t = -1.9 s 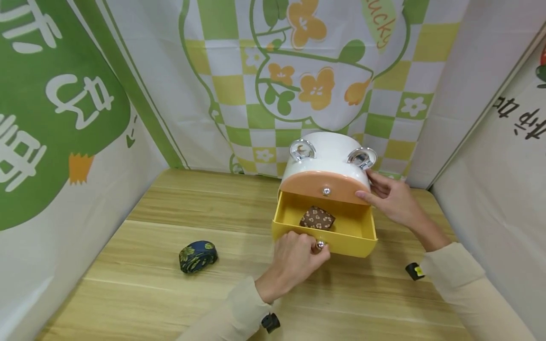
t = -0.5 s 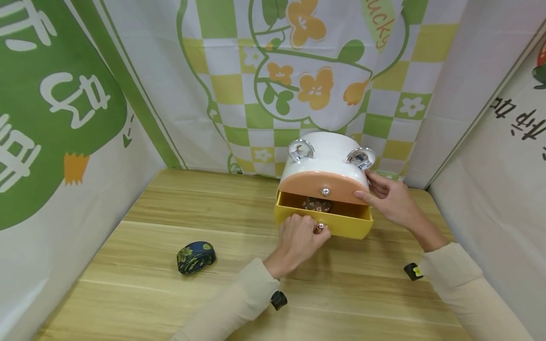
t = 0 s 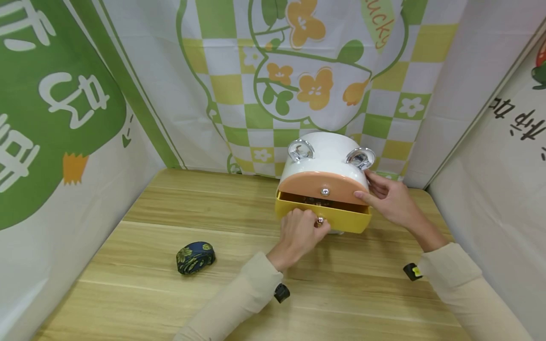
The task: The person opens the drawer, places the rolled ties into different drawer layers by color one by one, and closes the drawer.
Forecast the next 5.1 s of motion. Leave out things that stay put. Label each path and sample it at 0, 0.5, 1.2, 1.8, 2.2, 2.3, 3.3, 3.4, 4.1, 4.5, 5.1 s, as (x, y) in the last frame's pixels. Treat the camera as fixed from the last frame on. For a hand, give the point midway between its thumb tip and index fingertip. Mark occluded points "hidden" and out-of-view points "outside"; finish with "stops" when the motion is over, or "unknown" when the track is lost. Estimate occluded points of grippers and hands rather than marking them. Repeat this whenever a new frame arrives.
gray-green drawer: (333, 233) (333, 233) (333, 233) (333, 233) (324, 226) (324, 225) (323, 225) (323, 226) (322, 229) (320, 232) (319, 235)
left hand: (309, 226) (309, 222) (310, 217) (306, 229) (307, 231) (308, 230) (307, 231) (307, 231) (306, 239) (304, 246) (303, 254)

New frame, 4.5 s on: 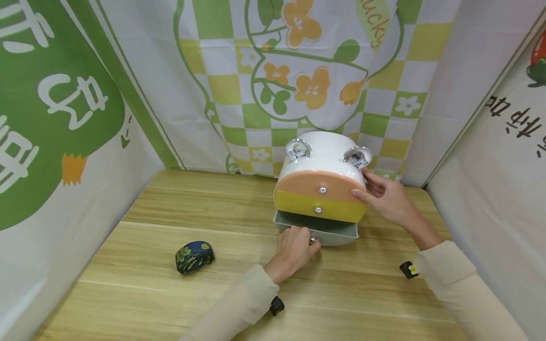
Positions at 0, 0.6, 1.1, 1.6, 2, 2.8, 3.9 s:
left hand: (302, 245) (301, 252) (301, 258) (301, 263) (301, 266) (278, 265) (214, 237)

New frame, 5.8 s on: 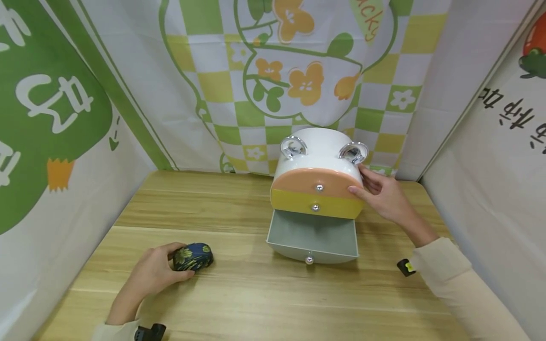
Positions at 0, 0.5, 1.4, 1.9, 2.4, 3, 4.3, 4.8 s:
rolled navy floral tie: (192, 258) (205, 249) (245, 224) (275, 221) (293, 225) (305, 230) (310, 233) (310, 234)
left hand: (187, 258) (198, 249) (237, 224) (267, 221) (284, 226) (296, 231) (301, 232) (294, 241)

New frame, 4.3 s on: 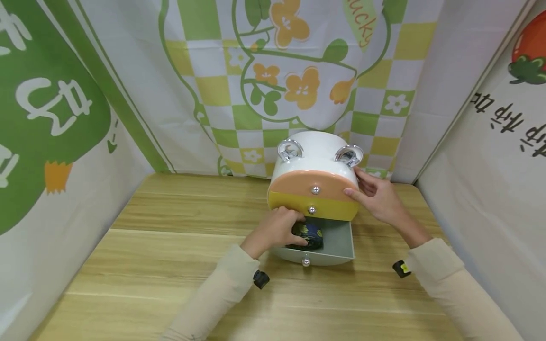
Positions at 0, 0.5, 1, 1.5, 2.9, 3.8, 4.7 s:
gray-green drawer: (311, 242) (311, 242) (311, 242) (311, 242) (309, 241) (310, 236) (311, 229)
rolled navy floral tie: (306, 235) (307, 236) (307, 236) (307, 236) (305, 235) (307, 229) (308, 222)
left hand: (297, 233) (291, 242) (288, 260) (290, 270) (296, 266) (298, 255) (298, 241)

